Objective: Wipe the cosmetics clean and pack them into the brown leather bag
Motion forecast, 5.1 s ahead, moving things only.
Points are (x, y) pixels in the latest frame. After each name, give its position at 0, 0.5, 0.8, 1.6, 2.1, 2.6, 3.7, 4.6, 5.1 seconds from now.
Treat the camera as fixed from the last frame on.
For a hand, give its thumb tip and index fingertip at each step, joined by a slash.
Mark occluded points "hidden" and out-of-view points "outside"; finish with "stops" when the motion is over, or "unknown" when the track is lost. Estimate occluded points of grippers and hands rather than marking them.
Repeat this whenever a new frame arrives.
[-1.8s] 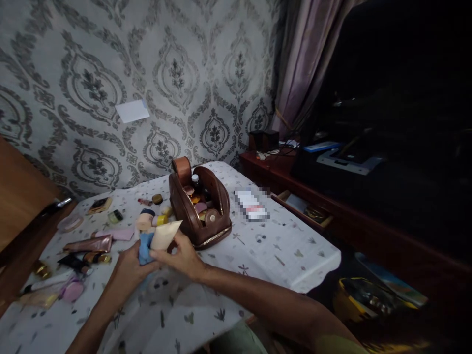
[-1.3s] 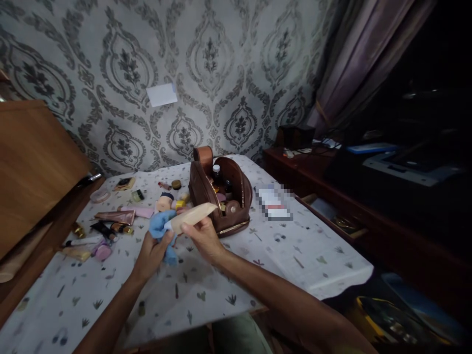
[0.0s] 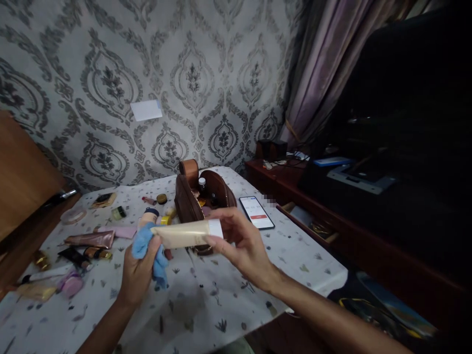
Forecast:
blue cleaning cloth: (150, 250) (166, 236) (170, 243) (175, 250) (177, 250) (177, 252) (165, 241) (131, 228) (105, 228)
beige tube with white cap: (187, 234) (206, 179) (210, 172) (203, 175) (201, 180) (200, 180) (204, 189) stops
left hand: (158, 235)/(161, 246) (172, 231)/(171, 244) (177, 241)/(174, 253) (183, 245)/(174, 258) (183, 246)/(174, 259) (183, 248)/(178, 259) (170, 243)/(167, 250) (123, 236)/(130, 218) (100, 236)/(104, 222)
right hand: (206, 239)/(209, 219) (218, 173)/(215, 164) (212, 169)/(209, 160) (205, 183)/(202, 175) (204, 185)/(201, 180) (204, 186)/(201, 180) (155, 257)/(170, 265) (150, 255)/(155, 264) (147, 257)/(154, 265)

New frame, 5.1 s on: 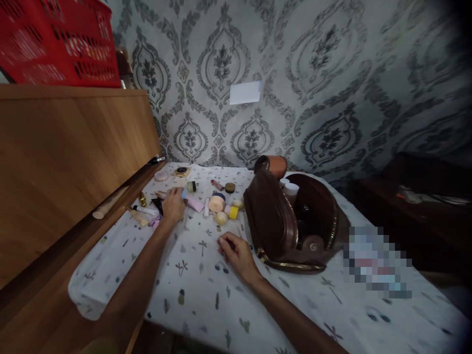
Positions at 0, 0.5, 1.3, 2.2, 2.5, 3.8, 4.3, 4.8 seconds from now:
blue cleaning cloth: (184, 195) (167, 214) (171, 218) (220, 236) (208, 210) (200, 240) (188, 244) (195, 254)
metallic rose-gold tube: (162, 195) (173, 202) (183, 210) (223, 219) (227, 212) (227, 233) (226, 231) (224, 239)
left hand: (180, 200)/(183, 190) (165, 200)/(171, 194) (174, 204)/(181, 204) (230, 225)/(231, 220) (207, 195)/(205, 186) (210, 212)/(204, 222) (212, 222)/(213, 226) (220, 228)/(207, 233)
right hand: (218, 238)/(220, 247) (218, 239)/(219, 249) (218, 241)/(220, 250) (230, 237)/(234, 218) (230, 234)/(230, 234) (236, 237)/(239, 229) (238, 241)/(241, 223) (241, 238)/(246, 224)

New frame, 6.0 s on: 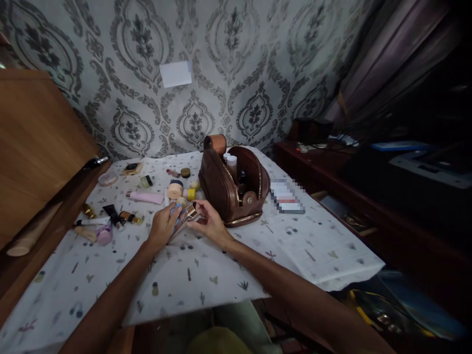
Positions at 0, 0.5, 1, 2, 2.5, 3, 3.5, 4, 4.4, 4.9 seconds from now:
blue cleaning cloth: (176, 210) (175, 222) (180, 208) (179, 219) (164, 239) (179, 232) (177, 235) (170, 234) (185, 232) (180, 252)
metallic rose-gold tube: (183, 220) (185, 222) (192, 234) (196, 227) (188, 241) (200, 233) (195, 232) (191, 239) (192, 224) (194, 221)
left hand: (180, 207)/(178, 216) (180, 207)/(178, 213) (183, 210)/(176, 192) (180, 207)/(184, 202) (175, 203)/(175, 219) (174, 207)/(179, 210) (177, 206)/(172, 219) (166, 201)/(170, 215) (186, 210)/(186, 200) (189, 232)/(189, 234)
right hand: (186, 224)/(192, 204) (189, 216)/(187, 211) (188, 213)/(185, 216) (184, 223)/(179, 215) (182, 244)/(177, 238) (190, 217)/(187, 225) (188, 224)/(185, 226) (186, 224)/(182, 227) (189, 213)/(186, 213) (199, 203)/(196, 200)

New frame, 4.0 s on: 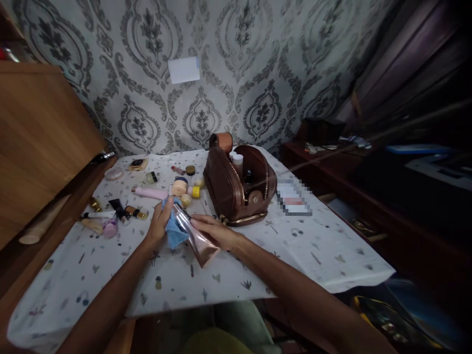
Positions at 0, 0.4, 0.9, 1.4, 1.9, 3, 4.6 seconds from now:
blue cleaning cloth: (175, 230) (189, 229) (184, 248) (172, 204) (145, 225) (178, 226) (210, 179)
metallic rose-gold tube: (195, 236) (197, 221) (199, 217) (180, 223) (174, 231) (190, 222) (258, 135)
left hand: (172, 197)/(175, 211) (191, 207)/(191, 198) (193, 229)/(193, 231) (175, 206)/(178, 199) (151, 219)/(152, 227) (185, 230)/(182, 211) (219, 176)/(218, 175)
right hand: (191, 220)/(187, 224) (194, 210)/(190, 210) (205, 200)/(201, 197) (185, 223)/(187, 214) (187, 229)/(191, 220) (184, 228)/(195, 226) (268, 118)/(270, 112)

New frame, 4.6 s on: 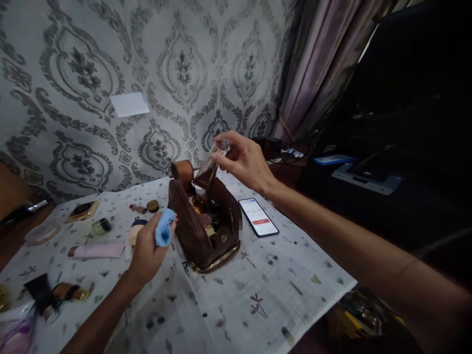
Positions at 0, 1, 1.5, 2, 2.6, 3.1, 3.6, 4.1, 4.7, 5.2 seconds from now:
blue cleaning cloth: (164, 228) (175, 242) (175, 245) (165, 268) (166, 280) (151, 289) (144, 280) (142, 271) hidden hidden
metallic rose-gold tube: (209, 168) (207, 190) stops
left hand: (174, 223)/(175, 220) (174, 235)/(184, 228) (173, 240)/(185, 228) (157, 266)/(173, 252) (155, 285)/(173, 267) (140, 294)/(159, 271) (139, 282)/(151, 264) (146, 271)/(150, 267) (95, 270)/(113, 243) (106, 267)/(120, 254)
right hand: (212, 155)/(214, 146) (204, 187)/(207, 181) (205, 189)/(205, 182) (206, 199)/(207, 195) (213, 204)/(213, 206) (213, 193)/(216, 197) (207, 209)/(206, 213) (165, 284)/(157, 286) (138, 299)/(131, 302) (140, 298)/(134, 298)

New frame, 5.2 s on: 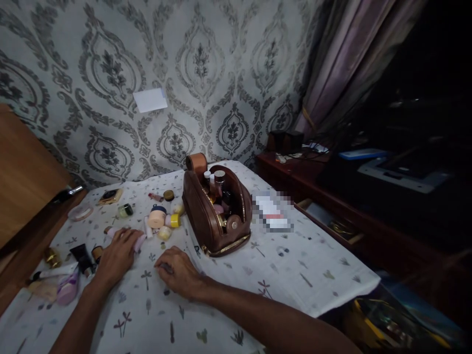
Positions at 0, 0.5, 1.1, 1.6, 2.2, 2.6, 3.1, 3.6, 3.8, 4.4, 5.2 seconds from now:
blue cleaning cloth: hidden hidden hidden hidden (144, 266) (148, 282) (176, 268) (139, 272) (132, 264) (158, 264) (121, 256)
pale pink tube with silver cap: (125, 237) (131, 237) (150, 250) (163, 263) (165, 243) (168, 243) (168, 243) (160, 275) (151, 269) (163, 270) (150, 264)
left hand: (131, 242)/(142, 234) (143, 246)/(145, 243) (147, 248)/(149, 247) (160, 247)/(159, 261) (148, 241)/(148, 249) (154, 251)/(146, 270) (178, 265)/(179, 252) (141, 241)/(141, 255) (130, 239)/(131, 253) (155, 251)/(161, 244) (111, 234)/(122, 236)
right hand: (159, 270)/(154, 270) (158, 270)/(156, 270) (155, 276)/(155, 257) (154, 271)/(151, 258) (162, 244)/(159, 247) (166, 237)/(163, 238) (173, 235)/(162, 240) (148, 279)/(150, 274) (148, 297)/(147, 255) (155, 284)/(152, 274) (150, 274)/(150, 255)

